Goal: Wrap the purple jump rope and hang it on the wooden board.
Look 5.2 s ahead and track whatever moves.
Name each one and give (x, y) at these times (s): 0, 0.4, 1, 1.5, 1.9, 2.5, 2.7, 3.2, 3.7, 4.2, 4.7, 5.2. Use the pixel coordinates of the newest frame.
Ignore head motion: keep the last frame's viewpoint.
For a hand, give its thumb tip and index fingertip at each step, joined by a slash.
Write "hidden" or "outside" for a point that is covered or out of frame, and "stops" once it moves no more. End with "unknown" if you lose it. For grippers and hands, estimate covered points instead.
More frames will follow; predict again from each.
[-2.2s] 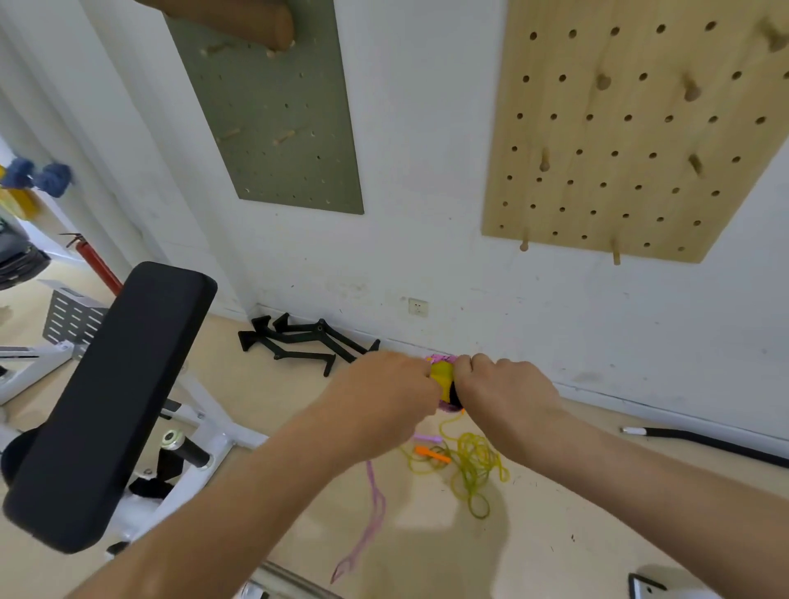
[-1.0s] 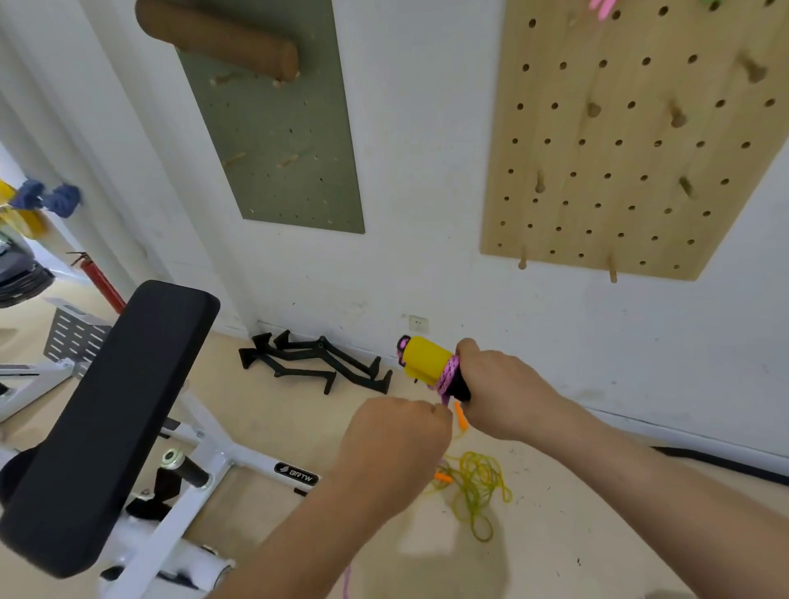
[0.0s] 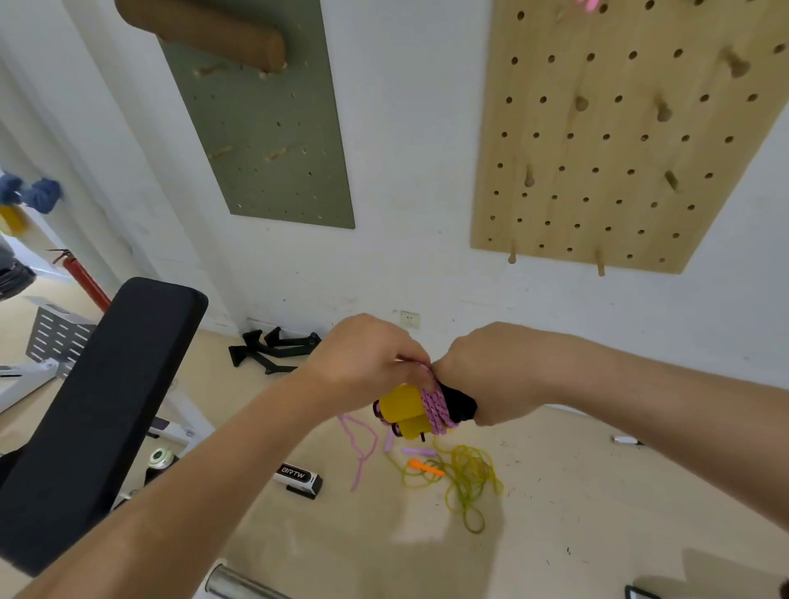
purple jump rope with yellow and black handles: (436, 408) (443, 394) (430, 316) (433, 382) (419, 389) (404, 320) (409, 314) (417, 371) (413, 407) (404, 337) (425, 383) (418, 427)
left hand: (433, 368)/(437, 373) (425, 366)/(430, 374) (407, 359)/(421, 372) (393, 393)/(395, 389) (415, 351)/(422, 354) (391, 356)/(407, 377) (401, 357)/(419, 375) (356, 383)/(368, 389) (415, 361)/(423, 363) (407, 376)/(421, 399) (398, 412)/(387, 414) (426, 375)/(446, 370)
right hand: (479, 400)/(468, 386) (463, 367)/(462, 359) (432, 352)/(447, 340) (458, 392)/(458, 369) (445, 391)/(438, 362) (416, 360)/(429, 340) (416, 352)/(436, 347) (437, 397)/(452, 363) (450, 413)/(434, 382) (425, 364)/(426, 348) (442, 404)/(457, 376) (451, 448)/(436, 388)

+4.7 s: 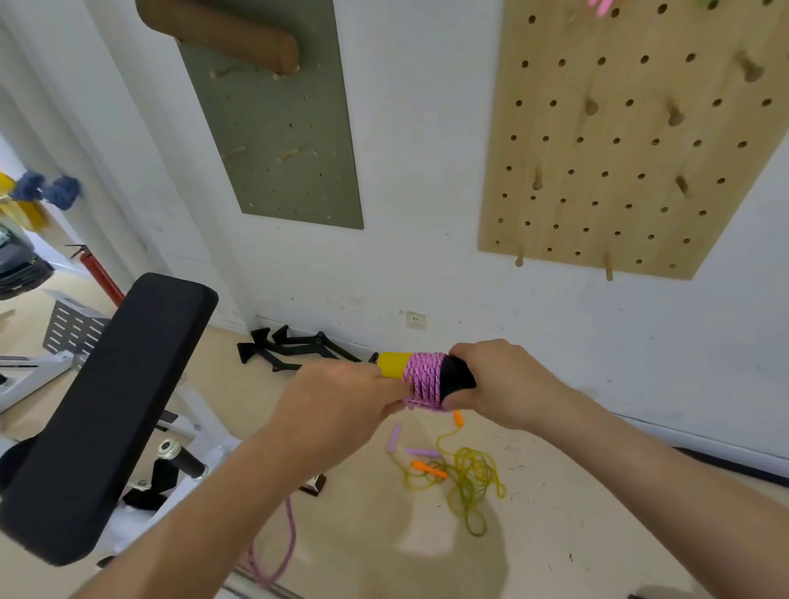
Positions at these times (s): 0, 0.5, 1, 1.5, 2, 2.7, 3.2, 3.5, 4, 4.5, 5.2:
purple jump rope with yellow and black handles: (425, 379) (417, 420) (452, 321) (446, 374) (466, 383) (447, 368) (440, 383) (436, 383) (429, 373) (427, 382) (426, 404)
left hand: (398, 406)/(387, 409) (426, 371)/(445, 366) (394, 369)/(413, 377) (395, 375)/(367, 379) (446, 366)/(446, 361) (402, 330)/(396, 342) (432, 341)/(437, 332) (426, 329)/(415, 305) (414, 312)/(404, 334) (415, 312)/(407, 338) (397, 322)/(389, 331)
right hand: (442, 401)/(458, 374) (448, 442)/(435, 383) (477, 361)/(471, 303) (458, 404)/(455, 362) (479, 410)/(458, 334) (423, 339)/(416, 336) (399, 344)/(407, 310) (408, 344)/(438, 251) (428, 311)/(430, 277) (424, 323)/(419, 286) (408, 361)/(407, 313)

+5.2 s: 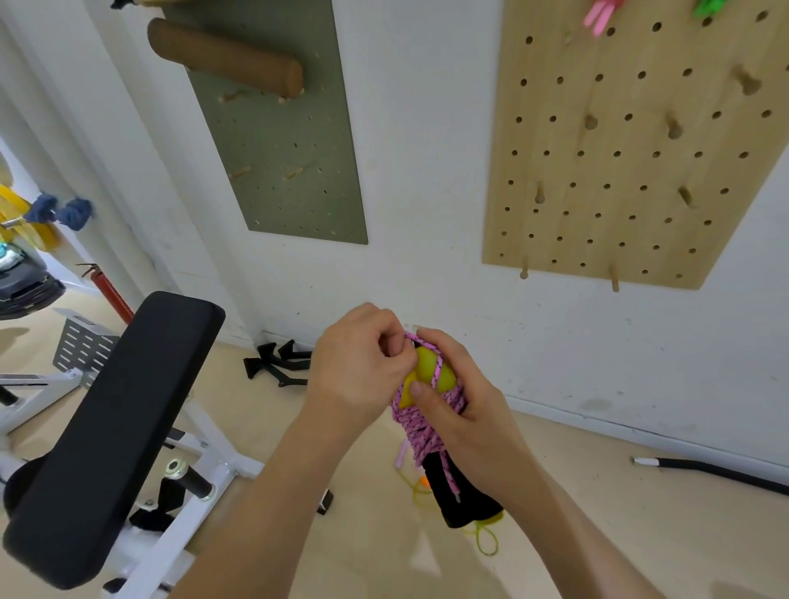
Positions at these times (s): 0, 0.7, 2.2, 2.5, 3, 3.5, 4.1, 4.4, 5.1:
purple jump rope with yellow and black handles: (434, 426) (451, 442) (470, 411) (496, 466) (419, 440) (501, 436) (595, 430) (688, 422) outside
left hand: (403, 342)/(395, 352) (399, 372)/(389, 365) (434, 365)/(413, 344) (420, 352)/(406, 316) (492, 345)/(497, 315) (477, 309)/(479, 275) (578, 336)/(576, 339) (644, 323)/(657, 336) outside
right hand: (415, 382)/(413, 335) (416, 419)/(401, 360) (433, 367)/(446, 333) (474, 427)/(467, 379) (479, 364)/(475, 374) (483, 331)/(462, 348) (592, 335)/(568, 340) (680, 343)/(662, 346) outside

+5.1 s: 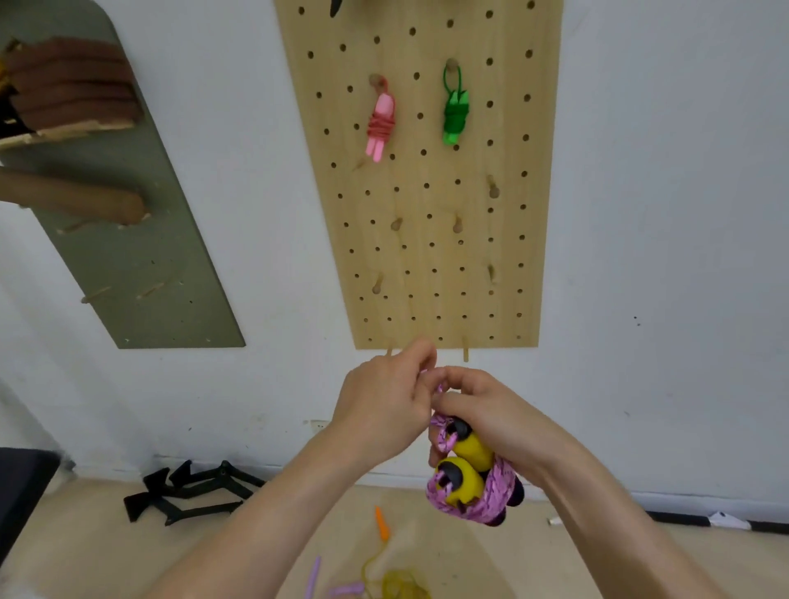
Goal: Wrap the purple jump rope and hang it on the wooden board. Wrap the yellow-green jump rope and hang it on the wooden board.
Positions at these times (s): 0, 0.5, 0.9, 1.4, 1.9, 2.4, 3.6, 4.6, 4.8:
purple jump rope with yellow and black handles: (476, 483) (459, 324) (505, 271) (500, 233) (504, 226) (498, 228) hidden hidden hidden
yellow-green jump rope with lilac handles: (387, 587) (387, 587) (387, 587) (387, 587) (387, 587) (387, 587) (387, 587) (372, 500) (349, 439)
left hand: (434, 362)/(427, 369) (434, 252)/(437, 260) (473, 209)/(478, 213) (484, 191)/(490, 187) (488, 177)/(491, 175) (479, 185)/(491, 173) (316, 512)/(329, 501) (366, 480)/(369, 472) (334, 386)/(336, 384)
right hand: (426, 403)/(419, 408) (449, 267)/(450, 273) (486, 212)/(483, 226) (499, 196)/(497, 202) (496, 186)/(492, 192) (498, 203)/(501, 194) (366, 493)/(361, 488) (352, 529)/(356, 498) (326, 473)/(327, 468)

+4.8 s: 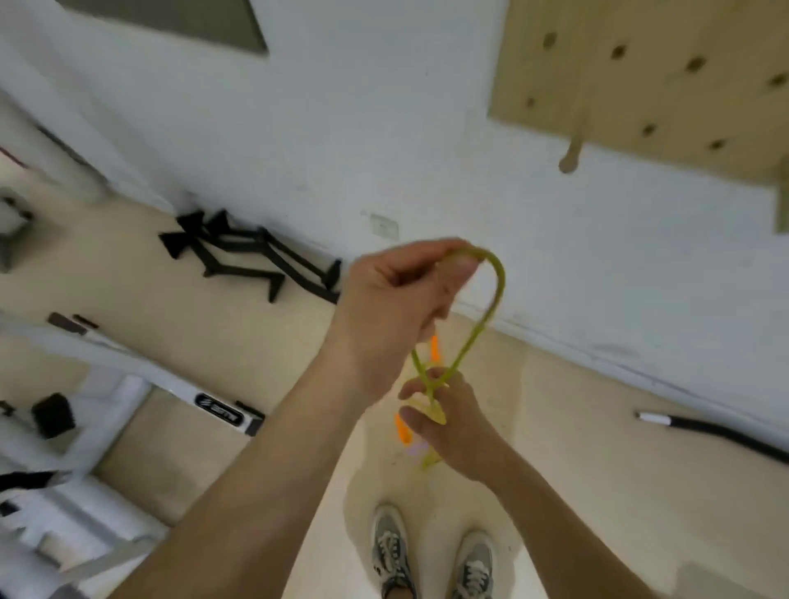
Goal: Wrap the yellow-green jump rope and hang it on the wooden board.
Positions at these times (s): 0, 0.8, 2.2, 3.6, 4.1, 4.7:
left hand: (475, 271)/(482, 261) outside unknown

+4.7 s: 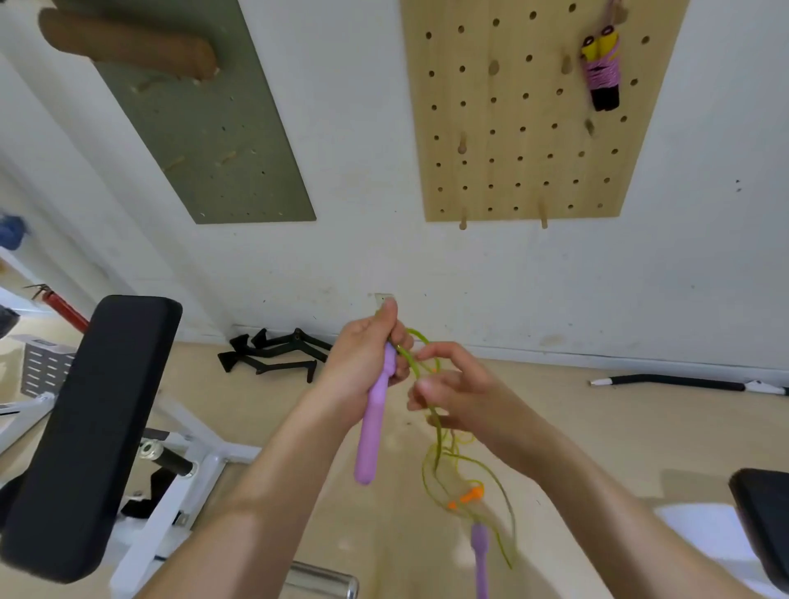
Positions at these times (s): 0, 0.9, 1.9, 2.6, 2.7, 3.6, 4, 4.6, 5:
yellow-green jump rope with lilac handles: (407, 408) (341, 421) (336, 376) (374, 350) (367, 347) (339, 367) (352, 331) (361, 338) (336, 378)
left hand: (394, 296)/(398, 339) (331, 325)/(338, 364) (327, 328)/(346, 339) (344, 412)/(348, 399) (334, 415)/(339, 397) (340, 353)/(344, 353) (355, 345)/(360, 353) (326, 394)/(328, 392) (339, 350)/(345, 355)
right hand: (417, 382)/(413, 371) (342, 394)/(350, 403) (323, 406)/(326, 416) (373, 376)/(373, 387) (373, 368)/(379, 375) (349, 396)/(372, 388) (343, 374)/(367, 365) (397, 359)/(398, 355) (352, 405)/(370, 391)

